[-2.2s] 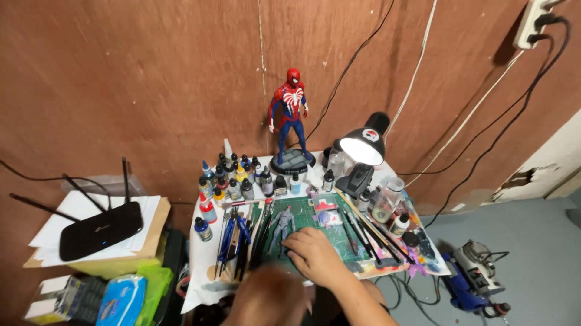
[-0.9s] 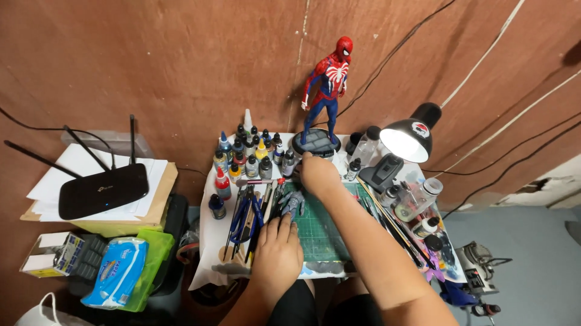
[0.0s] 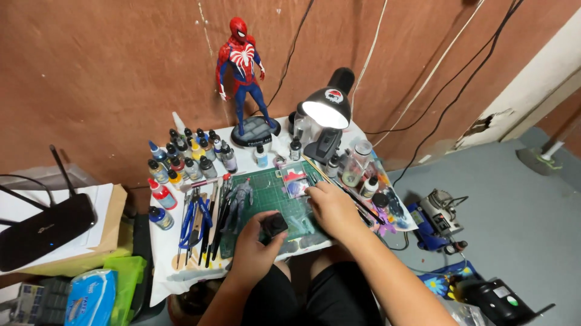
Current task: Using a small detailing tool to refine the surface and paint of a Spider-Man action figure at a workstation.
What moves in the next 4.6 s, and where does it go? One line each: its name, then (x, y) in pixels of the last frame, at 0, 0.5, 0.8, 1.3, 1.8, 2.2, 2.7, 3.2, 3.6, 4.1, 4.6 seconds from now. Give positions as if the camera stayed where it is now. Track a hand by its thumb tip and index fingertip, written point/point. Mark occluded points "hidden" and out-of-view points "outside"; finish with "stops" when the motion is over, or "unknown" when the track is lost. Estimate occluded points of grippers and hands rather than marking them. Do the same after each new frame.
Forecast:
small square glass bottle: (271, 230) (267, 233) (267, 230) (271, 229) (284, 226) (340, 241) (390, 257) (392, 258) (392, 264) (395, 254) (354, 237)
black bottle cap with applicator brush: (276, 224) (275, 228) (273, 225) (277, 224) (288, 219) (353, 236) (398, 250) (400, 254) (402, 255) (405, 250) (359, 229)
small clear palette with red and blue paint: (295, 183) (278, 191) (269, 185) stops
thin black paintbrush: (291, 201) (291, 201) (291, 201) (291, 201) (291, 201) (291, 201) (291, 201) (297, 209) (313, 206) (322, 201) (328, 198)
left hand: (284, 234)/(277, 214) (280, 241)/(277, 218) (279, 238)/(275, 216) (281, 237)/(276, 217) (282, 240)/(279, 211) (278, 314)/(285, 297) (294, 236)/(310, 221) (294, 208)/(306, 210) (306, 202)/(318, 208) (331, 200)/(342, 202) (285, 199)/(294, 195)
right hand: (312, 203)/(308, 196) (290, 205)/(290, 200) (292, 190)/(288, 184) (322, 202)/(320, 201) (284, 235)/(284, 211) (354, 251)/(355, 226) (389, 265)/(393, 236) (390, 267)/(394, 242) (386, 267)/(392, 242) (390, 262)/(399, 237) (350, 243)/(353, 219)

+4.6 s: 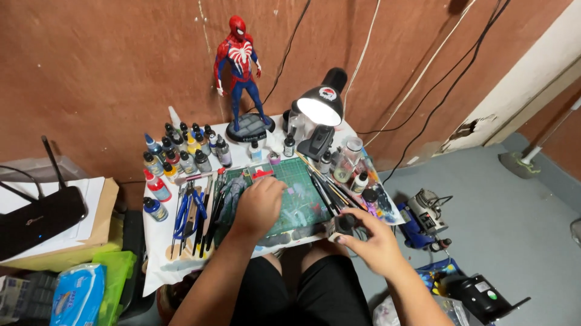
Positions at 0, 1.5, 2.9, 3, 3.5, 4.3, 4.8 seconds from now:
small square glass bottle: (343, 228) (320, 202) (336, 242) (372, 213) (374, 222) (353, 233) (342, 235)
black bottle cap with applicator brush: (348, 222) (328, 191) (348, 235) (354, 231) (380, 212) (362, 229) (350, 224)
left hand: (277, 193)/(286, 190) (276, 211)/(284, 192) (272, 216)/(288, 200) (273, 215)/(289, 200) (272, 215)/(288, 201) (273, 217)/(290, 204) (273, 215)/(288, 206)
right hand: (339, 235)/(342, 212) (324, 206)/(320, 185) (361, 235)/(358, 213) (367, 225)/(361, 208) (361, 236)/(365, 209) (347, 240)/(356, 219) (346, 240)/(342, 216)

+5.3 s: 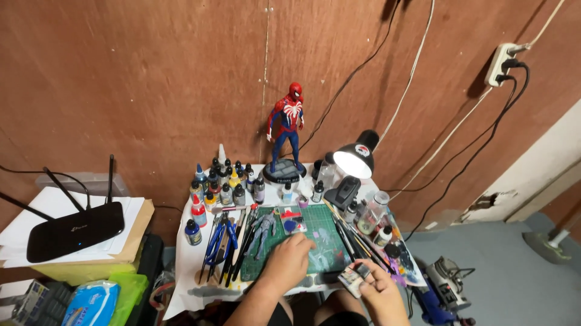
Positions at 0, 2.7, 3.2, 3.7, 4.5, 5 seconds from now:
Spider-Man action figure: (289, 127) (289, 157) (326, 268) (328, 274) (335, 272) (314, 273)
small square glass bottle: (354, 279) (318, 249) hidden hidden hidden hidden
left hand: (303, 254)/(315, 249) (255, 307)/(263, 298) (316, 308)/(318, 312) (311, 310)/(323, 304) (321, 319)/(323, 297) (312, 317)/(308, 310)
right hand: (359, 281)/(355, 261) (300, 211)/(305, 210) outside outside/(330, 325) outside/(326, 315) outside/(312, 313)

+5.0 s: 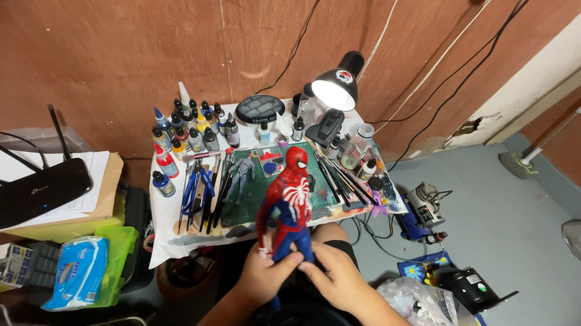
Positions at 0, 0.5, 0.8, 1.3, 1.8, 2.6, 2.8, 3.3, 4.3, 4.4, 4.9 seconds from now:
Spider-Man action figure: (290, 220) (253, 209) (263, 187) (274, 175) (285, 174) (278, 171) (279, 171) (284, 170) stops
left hand: (296, 255)/(292, 250) (266, 240)/(265, 237) (280, 209)/(275, 206) (292, 188)/(287, 191) (296, 198)/(291, 199) (289, 193)/(287, 192) (292, 192)/(291, 191) (294, 193)/(293, 191) stops
right hand: (300, 268)/(296, 252) (301, 186)/(310, 176) (299, 187)/(312, 181) (301, 189)/(311, 189) (298, 185)/(300, 181) (287, 192)/(301, 196) (285, 190)/(291, 189) (284, 189)/(290, 186) (306, 189)/(313, 179) (307, 188)/(316, 182) (307, 189)/(316, 185)

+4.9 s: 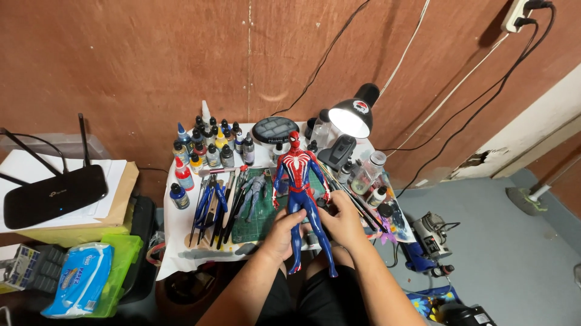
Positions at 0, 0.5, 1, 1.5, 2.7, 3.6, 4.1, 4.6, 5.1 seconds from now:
Spider-Man action figure: (298, 187) (297, 186) (298, 186) (295, 183) (301, 178) (284, 181) (274, 210) (275, 217) (274, 216)
black bottle cap with applicator brush: hidden hidden hidden (330, 200) (335, 195) (333, 196) (340, 191) (344, 191) (347, 190)
left hand: (309, 210)/(307, 208) (310, 210)/(307, 208) (312, 207)/(309, 204) (311, 202)/(305, 201) (316, 197)/(311, 196) (303, 204)/(299, 200) (282, 241)/(280, 234) (282, 248)/(280, 239) (282, 247)/(282, 235)
right hand: (317, 208)/(326, 204) (317, 209)/(323, 201) (318, 209)/(323, 199) (318, 206)/(324, 194) (323, 202)/(328, 189) (327, 200)/(328, 186) (341, 193)/(345, 184) (344, 194)/(346, 188) (347, 194)/(348, 187)

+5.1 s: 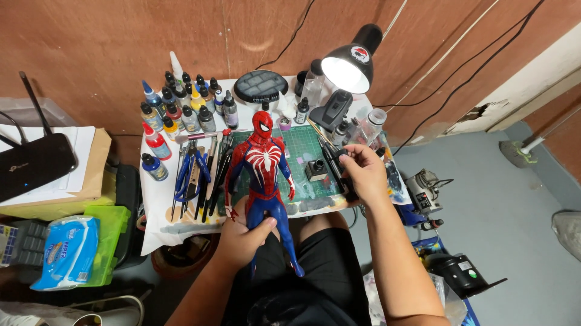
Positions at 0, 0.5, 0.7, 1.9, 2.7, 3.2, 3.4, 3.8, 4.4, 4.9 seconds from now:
Spider-Man action figure: (263, 187) (271, 188) (286, 199) (302, 217) stops
black bottle cap with applicator brush: (343, 154) (369, 165) (376, 206) (325, 246) stops
left hand: (273, 219)/(272, 207) (278, 221)/(280, 204) (286, 225)/(296, 215) (309, 242)/(311, 222) stops
right hand: (343, 158)/(344, 150) (370, 170)/(371, 159) (379, 215)/(381, 196) (319, 250)/(336, 237) stops

